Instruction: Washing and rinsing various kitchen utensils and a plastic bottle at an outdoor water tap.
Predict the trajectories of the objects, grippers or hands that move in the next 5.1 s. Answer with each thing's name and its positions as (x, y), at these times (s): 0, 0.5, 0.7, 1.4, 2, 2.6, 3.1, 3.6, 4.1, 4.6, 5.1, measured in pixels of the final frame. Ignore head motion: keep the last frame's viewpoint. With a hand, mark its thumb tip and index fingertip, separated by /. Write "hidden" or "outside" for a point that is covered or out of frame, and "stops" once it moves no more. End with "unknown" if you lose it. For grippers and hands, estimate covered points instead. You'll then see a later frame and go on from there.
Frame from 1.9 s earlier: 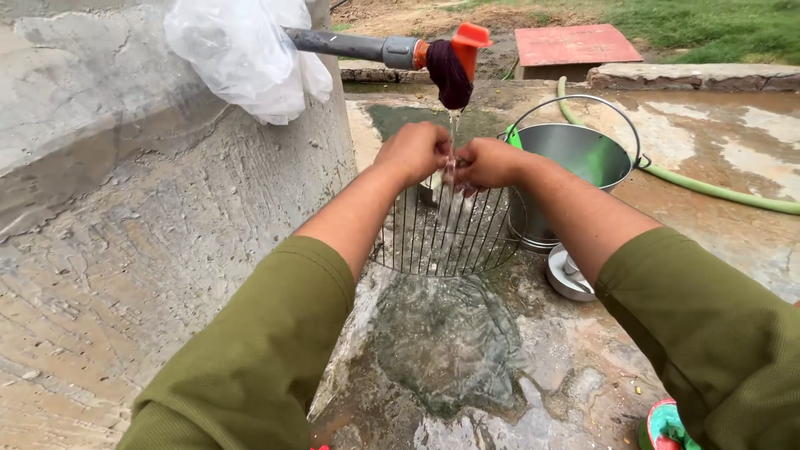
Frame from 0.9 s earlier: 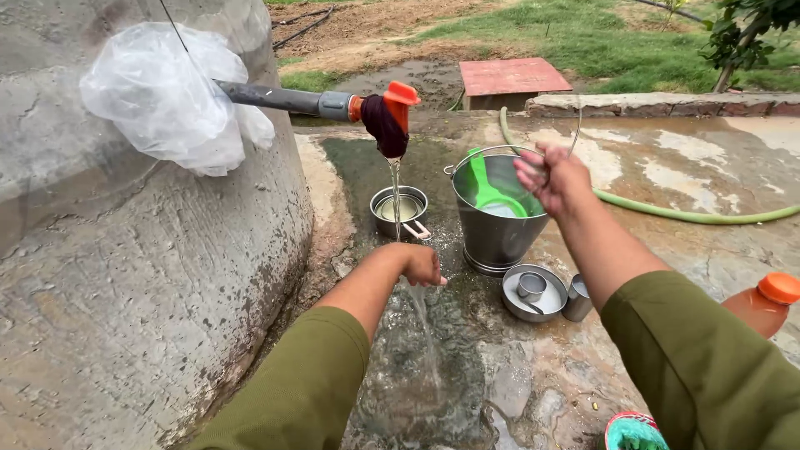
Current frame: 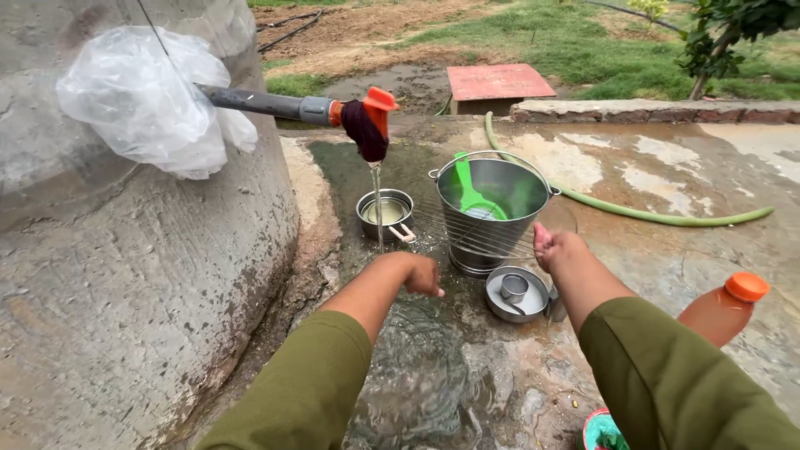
round wire rack: (494, 228) (584, 145) (669, 178) outside outside outside outside hidden hidden hidden hidden
orange plastic bottle: (716, 316) (716, 316) (716, 316) (716, 316) (716, 316) (716, 316) (716, 316) (716, 316) (701, 327) (645, 339) (493, 366)
orange bottle cap: (746, 286) (746, 286) (746, 286) (746, 286) (746, 286) (746, 286) (746, 286) (746, 286) (732, 295) (659, 304) (558, 295)
left hand: (444, 296)/(430, 291) (524, 208)/(520, 221) (592, 243)/(586, 234) outside outside outside (615, 258)/(593, 261) (422, 262)/(406, 266) (410, 269)/(405, 274) (426, 287)/(417, 292) (425, 308)/(414, 307)
right hand: (548, 235)/(540, 227) (682, 151)/(662, 151) (786, 193)/(760, 189) outside outside outside outside (560, 243)/(557, 238) (690, 282)/(706, 260) (636, 306)/(643, 285) (547, 305)/(542, 293)

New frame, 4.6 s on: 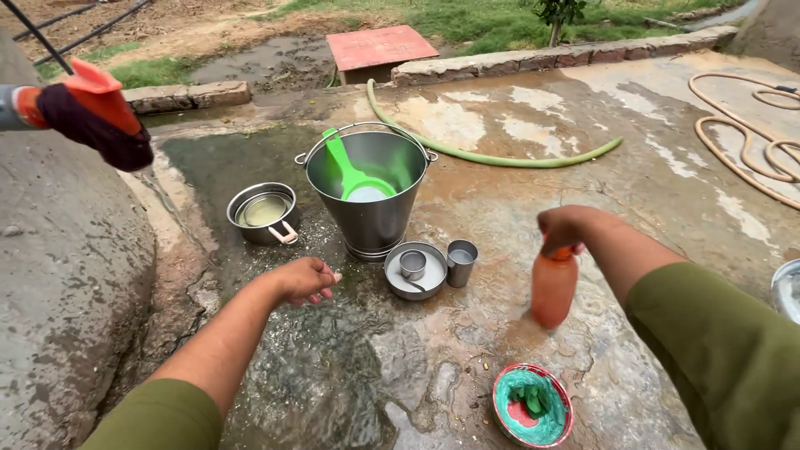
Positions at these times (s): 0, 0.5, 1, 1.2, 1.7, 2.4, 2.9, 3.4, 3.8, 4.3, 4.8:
orange plastic bottle: (554, 285) (419, 349) (419, 349) (419, 349) (408, 346) (245, 337) (262, 329) (259, 325) (289, 343) (393, 351) (385, 323)
orange bottle cap: (561, 250) (469, 262) (272, 285) (250, 294) (289, 312) (281, 408) (293, 406) stops
orange tap handle: (92, 77) (92, 77) (92, 77) hidden hidden hidden hidden hidden (157, 71) hidden hidden
left hand: (340, 280)/(332, 286) (343, 302)/(333, 303) (291, 304)/(286, 261) (273, 308)/(260, 268) (309, 323)/(297, 315) (279, 381)/(268, 367) unknown
right hand: (543, 254)/(547, 231) (464, 272)/(458, 260) (281, 270)/(276, 286) (257, 275)/(257, 287) (387, 396)/(372, 356) (279, 313)/(267, 284) (281, 309)/(277, 279) (273, 284)/(276, 265) (316, 250)/(315, 256) (373, 303)/(366, 322) (387, 250)/(380, 247)

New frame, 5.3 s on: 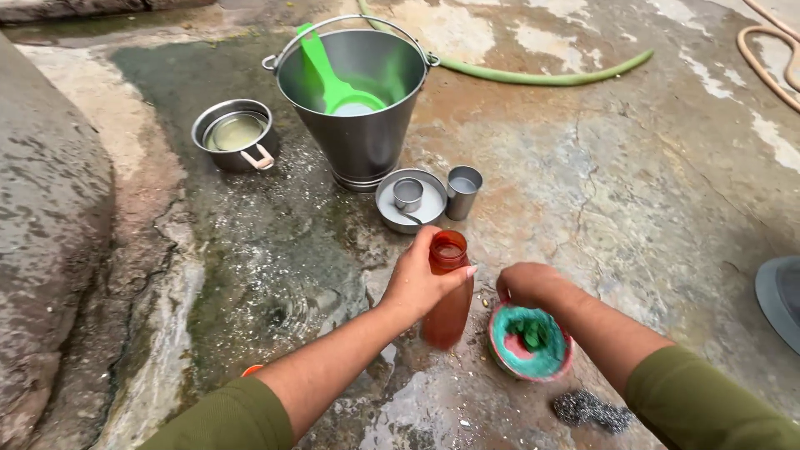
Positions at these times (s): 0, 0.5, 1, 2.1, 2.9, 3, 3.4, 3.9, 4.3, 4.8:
orange plastic bottle: (448, 294) (448, 277) (453, 297) (360, 320) (384, 281) (387, 267) (422, 262) (406, 265) stops
green scrubbing cloth: (531, 334) (511, 300) (489, 263) (455, 223) (413, 262) (436, 235) (459, 215) hidden hidden hidden
small steel cup: (408, 194) (408, 194) (408, 194) (408, 194) (408, 194) (408, 194) (408, 194) (408, 194) (414, 212) (404, 204)
red tub of teal dish soap: (530, 340) (489, 304) stops
left hand: (473, 270)/(445, 238) (476, 246)/(452, 226) (487, 295)/(458, 252) (420, 322)/(401, 250) (402, 295)/(368, 235) (406, 272)/(366, 218) (440, 267)/(407, 212) (406, 290)/(359, 222) (352, 310)/(320, 260) (346, 306)/(323, 272)
right hand: (517, 309)/(508, 305) (508, 309)/(507, 309) (497, 255)/(498, 259) (481, 183)/(448, 192) (403, 214)/(398, 217) (435, 186)/(432, 189) (451, 179)/(453, 182) (427, 228)/(422, 209) (425, 226)/(433, 229) (412, 227)/(414, 219)

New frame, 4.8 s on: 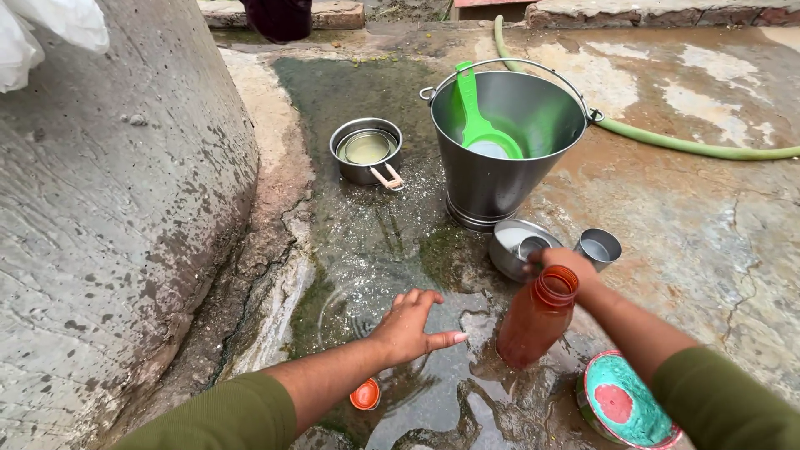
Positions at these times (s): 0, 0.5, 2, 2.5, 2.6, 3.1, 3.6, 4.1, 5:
green scrubbing cloth: hidden (569, 239) hidden (348, 228) (334, 215) (354, 219) (367, 201) (363, 200) (355, 198)
shallow steel bowl: (525, 251) (513, 240) (371, 306) (347, 293) stops
small steel cup: (532, 250) hidden (370, 305) (336, 298) stops
left hand: (462, 342)/(439, 298) (436, 321)/(414, 287) unknown
right hand: (530, 274)/(532, 266) (528, 220)/(538, 227) (373, 329)/(379, 321) (342, 227)/(326, 217) (328, 213)/(318, 206) (323, 188)/(330, 193) (342, 148)/(335, 162) (347, 177)/(338, 191) (341, 197)/(351, 219)

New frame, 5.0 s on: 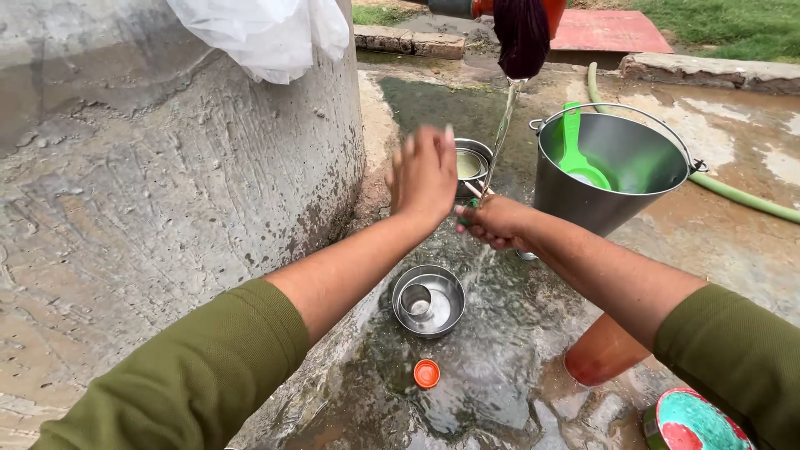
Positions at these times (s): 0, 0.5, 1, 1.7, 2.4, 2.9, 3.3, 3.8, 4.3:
orange plastic bottle: (605, 350) (605, 350) (605, 350) (605, 350) (657, 340) (702, 364) (692, 364) (657, 355) (594, 376)
green scrubbing cloth: (469, 212) (463, 238) (470, 240) (580, 324) (679, 399) (659, 435) (651, 427) (732, 354) (667, 389)
left hand: (453, 131)/(439, 140) outside outside/(546, 6) (505, 258)/(520, 230) (686, 350)/(667, 284) (709, 358)/(685, 324) (692, 397)/(656, 321) (643, 390)/(632, 313) (600, 417)/(610, 361)
right hand: (455, 209)/(461, 230) (462, 246)/(450, 241) (449, 233)/(437, 235) (515, 232)/(519, 256) (679, 406)/(663, 392) (663, 426)/(660, 422) (652, 429)/(655, 423) (751, 358)/(726, 338) (676, 418)/(663, 393)

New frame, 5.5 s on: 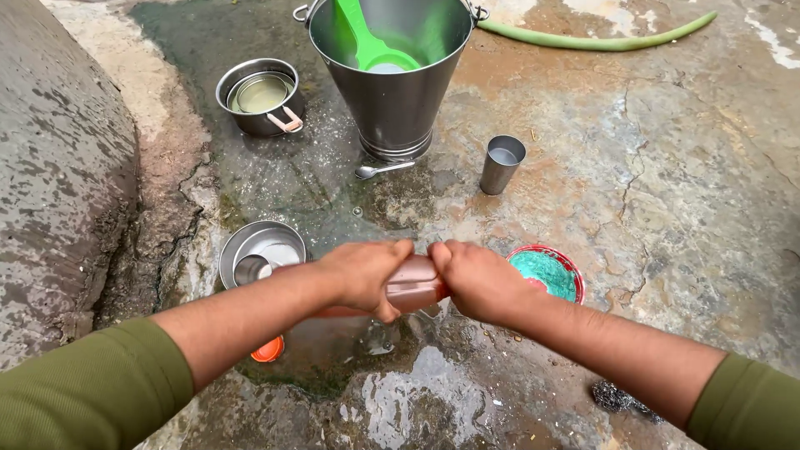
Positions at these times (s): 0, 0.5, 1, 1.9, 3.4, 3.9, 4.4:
orange plastic bottle: (375, 290) (394, 272) (394, 242) (507, 259) (519, 286) (486, 280) (477, 303)
green scrubbing cloth: hidden hidden hidden hidden hidden (446, 271) (457, 290)
left hand: (392, 326)/(405, 263) (399, 305)/(433, 229) (424, 295)/(453, 242) (514, 259)/(492, 192) (459, 234)/(465, 218) (446, 240)/(449, 212) (460, 246)/(455, 214)
right hand: (454, 285)/(445, 262) (454, 279)/(446, 252) (460, 298)/(463, 277) (524, 284)/(525, 275) (481, 261)/(467, 246) (465, 251)/(456, 231) (467, 271)/(449, 279)

